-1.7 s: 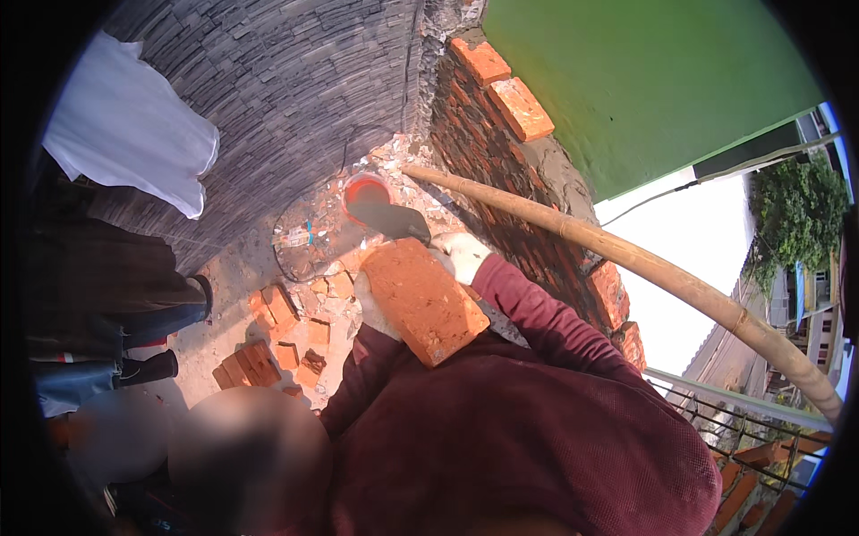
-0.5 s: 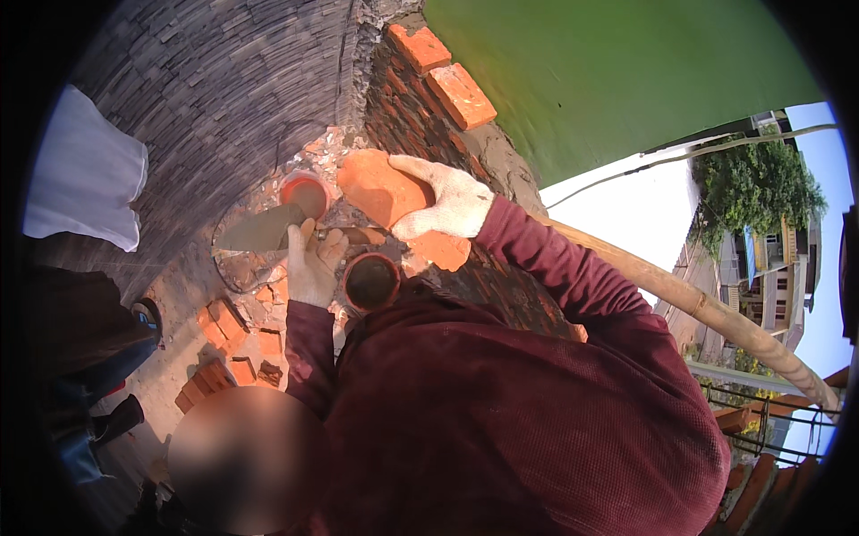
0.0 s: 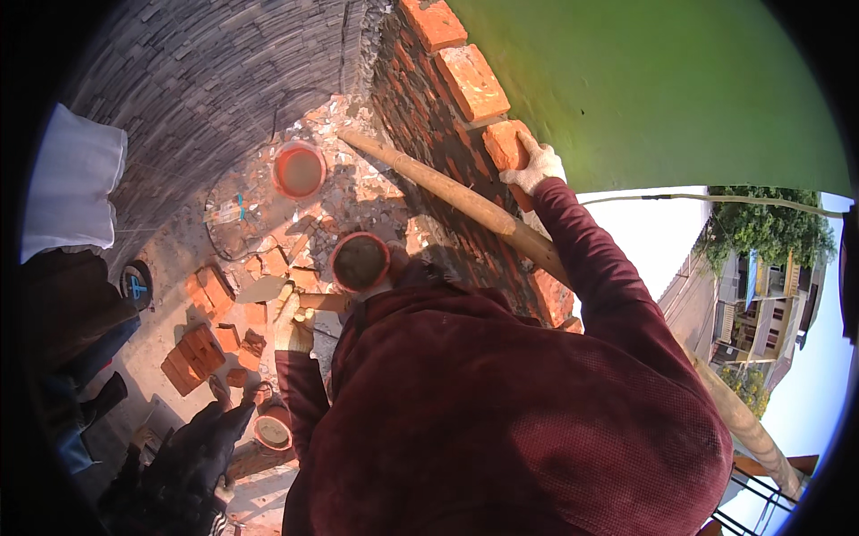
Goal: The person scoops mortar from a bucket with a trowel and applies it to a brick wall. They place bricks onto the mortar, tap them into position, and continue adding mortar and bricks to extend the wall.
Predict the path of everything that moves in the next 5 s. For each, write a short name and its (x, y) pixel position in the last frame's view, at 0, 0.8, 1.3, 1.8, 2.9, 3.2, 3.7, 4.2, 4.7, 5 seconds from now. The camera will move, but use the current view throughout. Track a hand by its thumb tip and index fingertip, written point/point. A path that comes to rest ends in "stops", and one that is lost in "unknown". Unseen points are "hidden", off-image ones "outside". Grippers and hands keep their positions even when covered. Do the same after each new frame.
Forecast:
steel trowel with wooden handle: (279, 291) (293, 284) (385, 194) (584, 331) (546, 146) (529, 133) (539, 132) (528, 132) (522, 124) (552, 194)
left hand: (291, 297)/(288, 283) (309, 291)/(307, 278) (401, 229)/(407, 213) (457, 177)/(449, 169) (505, 173)/(458, 137) (501, 169)/(456, 136) (500, 172)/(460, 139) (499, 178)/(468, 144) (497, 177)/(468, 144) (397, 180)/(379, 168)
right hand: (503, 178)/(522, 135) (495, 179)/(514, 140) (412, 254)/(412, 232) (576, 384)/(581, 374) (550, 202)/(556, 178) (534, 185)/(537, 162) (545, 175)/(545, 156) (538, 184)/(538, 164) (534, 178)/(533, 160) (553, 264)/(549, 249)

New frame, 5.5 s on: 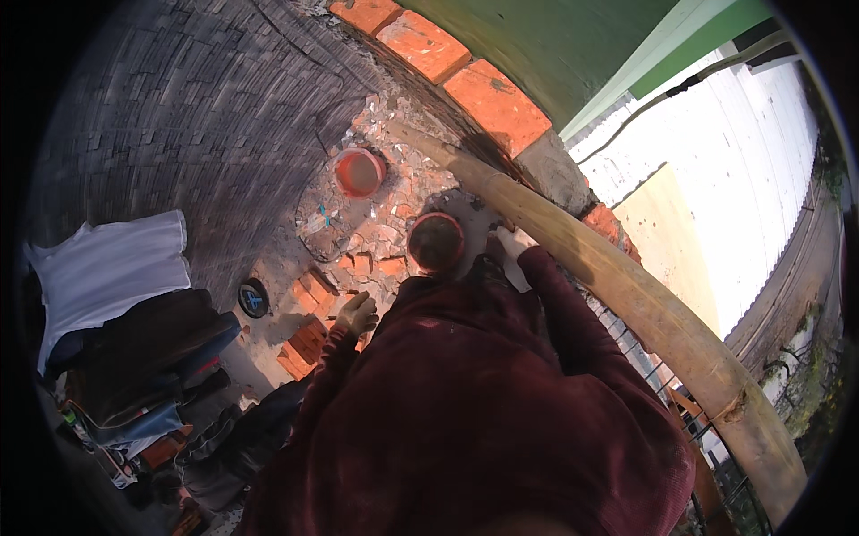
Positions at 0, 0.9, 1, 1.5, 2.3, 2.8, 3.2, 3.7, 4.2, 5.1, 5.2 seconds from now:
steel trowel with wooden handle: (494, 228) (553, 283) (559, 274) (456, 265) (451, 242) (453, 246) (460, 257) (420, 279) (448, 291) (616, 253) (603, 267)
orange bucket of mortar: (435, 243) (435, 243) (435, 243) (435, 243) (428, 239) (433, 237) (437, 237) (408, 254) (404, 269) (359, 297) (360, 291)
left hand: (369, 297)/(369, 290) (370, 316)/(365, 305) (374, 315)/(371, 306) (410, 305)/(401, 298) (418, 244)/(417, 241) (425, 242)/(423, 244) (432, 242)/(427, 250) (398, 270)/(397, 272) (372, 262)/(375, 257) (320, 286)/(323, 301) (323, 284)/(323, 288)
right hand: (496, 231)/(506, 214) (541, 288)/(558, 273) (541, 292)/(556, 280) (464, 279)/(472, 267) (469, 250)/(468, 243) (471, 253)/(473, 248) (470, 267)/(473, 265) (431, 304)/(436, 302) (473, 342)/(474, 334) (586, 290)/(594, 284) (572, 294)/(570, 295)

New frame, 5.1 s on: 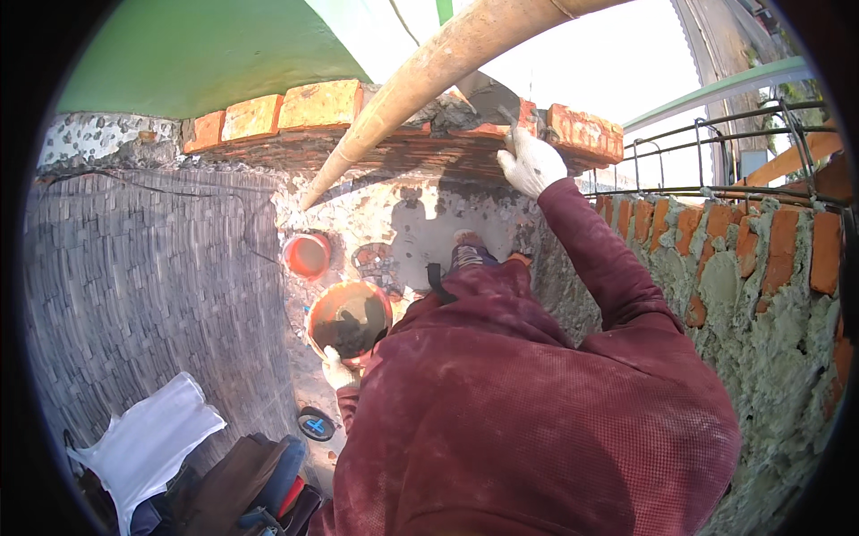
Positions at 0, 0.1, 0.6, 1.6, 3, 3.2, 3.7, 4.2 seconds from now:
steel trowel with wooden handle: (494, 105) (494, 121) (472, 121) (481, 94) (526, 155) (415, 222) (310, 280) (280, 298)
orange bucket of mortar: (349, 322) (348, 318) (340, 305) (338, 321) (344, 305) (332, 291) (293, 303) (266, 342)
left hand: (323, 343)/(336, 355) (325, 341)/(331, 346) (318, 326)/(322, 331) (319, 344)/(317, 350) (317, 321)/(312, 330) (300, 303)/(297, 314) (256, 311)/(254, 303) (238, 343)/(238, 351)
right hand: (503, 152)/(508, 144) (491, 163)/(496, 168) (468, 168)/(476, 160) (501, 140)/(499, 130) (535, 183)/(533, 170) (470, 241)/(465, 229) (350, 269)/(349, 259) (329, 284)/(319, 270)

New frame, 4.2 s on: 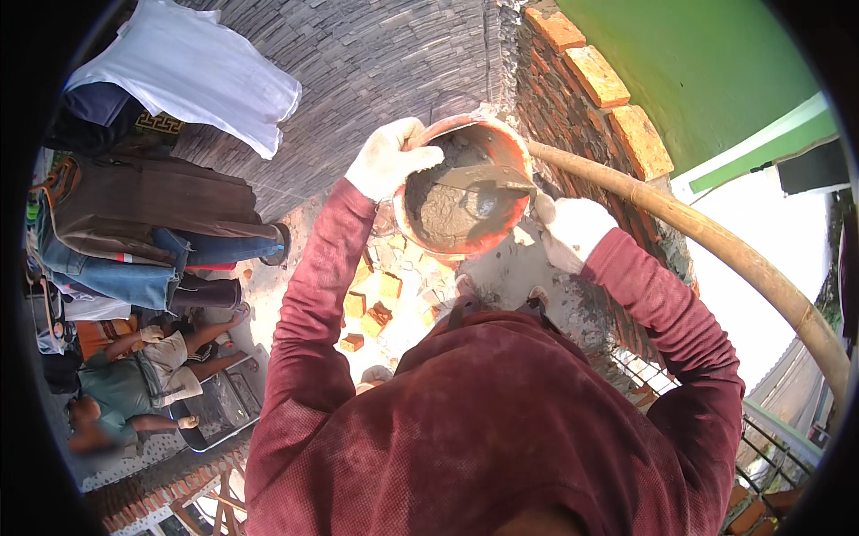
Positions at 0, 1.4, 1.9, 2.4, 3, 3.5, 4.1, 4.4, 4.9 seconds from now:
steel trowel with wooden handle: (497, 180) (593, 284) (700, 295) (682, 306) (675, 280) (654, 262) (707, 296) (669, 275) (679, 352)
orange bucket of mortar: (463, 186) (532, 229) (522, 230) (508, 234) (494, 236) (493, 235) (496, 235) (510, 240) (520, 240)
left hand: (441, 151)/(423, 152) (503, 199)/(491, 202) (497, 210)/(483, 208) (481, 218)/(468, 214) (467, 220)/(455, 214) (465, 219)/(452, 214) (466, 222)/(454, 217) (481, 222)/(471, 217) (493, 223)/(482, 219)
right hand: (545, 229)/(548, 213) (598, 344)/(593, 332) (683, 338)/(690, 327) (671, 329)/(658, 330) (666, 297)/(652, 297) (636, 275)/(630, 282) (700, 329)/(708, 322) (659, 312)/(663, 310) (683, 384)/(685, 379)

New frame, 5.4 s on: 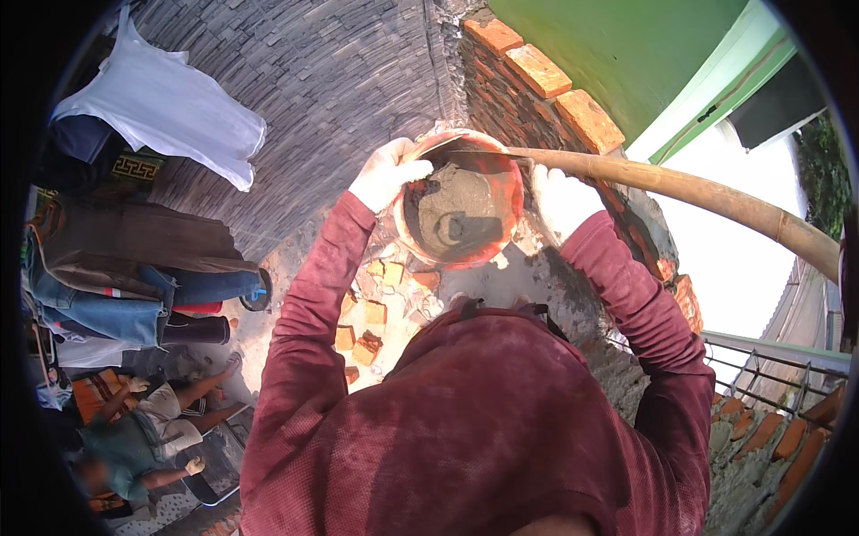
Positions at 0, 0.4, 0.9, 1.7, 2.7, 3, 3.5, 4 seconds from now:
steel trowel with wooden handle: (486, 155) (381, 138) (360, 153) (402, 208) (431, 141) (418, 193) (501, 200) (489, 243)
orange bucket of mortar: (458, 198) (367, 180) (329, 180) (367, 162) (382, 168) (396, 176) (436, 189) (509, 211)
left hand: (428, 164)/(422, 160) (330, 151)/(325, 148) (298, 157)/(291, 153) (342, 151)/(337, 134) (356, 155)/(348, 154) (368, 158)/(361, 153) (425, 169)/(417, 156) (487, 195)/(473, 182)
right hand: (546, 205)/(547, 183) (443, 170)/(436, 154) (407, 183)/(403, 173) (432, 242)/(427, 241) (461, 187)/(470, 181) (450, 229)/(456, 223) (521, 244)/(529, 241) (500, 291)/(504, 288)

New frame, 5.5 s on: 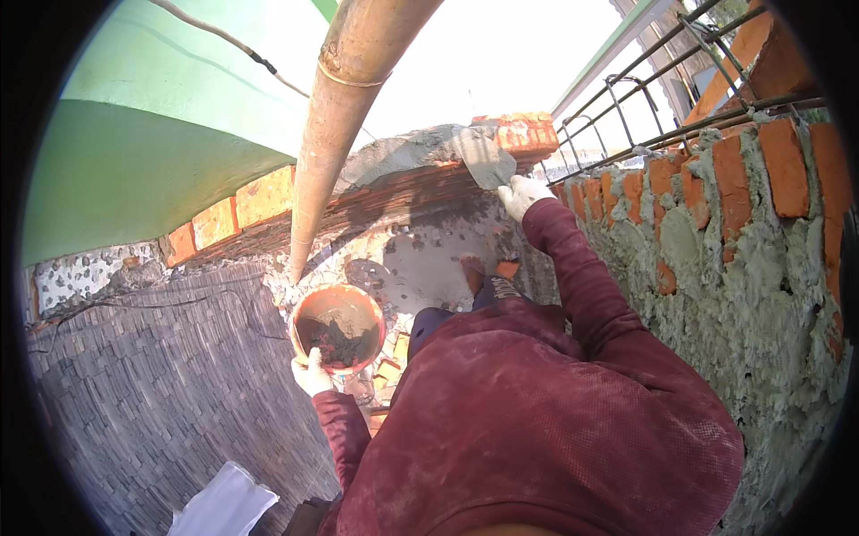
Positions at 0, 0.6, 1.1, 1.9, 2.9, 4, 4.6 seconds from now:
steel trowel with wooden handle: (489, 162) (494, 162) (488, 160) (484, 106) (486, 203) (357, 263) (371, 332)
orange bucket of mortar: (337, 328) (339, 329) (335, 322) (346, 352) (353, 304) (356, 323) (350, 347)
left hand: (314, 350)/(308, 360) (316, 349)/(308, 355) (315, 345)/(307, 345) (331, 370)/(323, 373) (324, 321)/(317, 314) (320, 314)/(309, 308) (320, 341)/(307, 326)
right hand: (498, 190)/(511, 190) (506, 199)/(512, 199) (496, 186)/(509, 190) (508, 110)/(513, 103) (534, 237)/(535, 221) (403, 285)/(402, 275) (414, 351)/(414, 337)

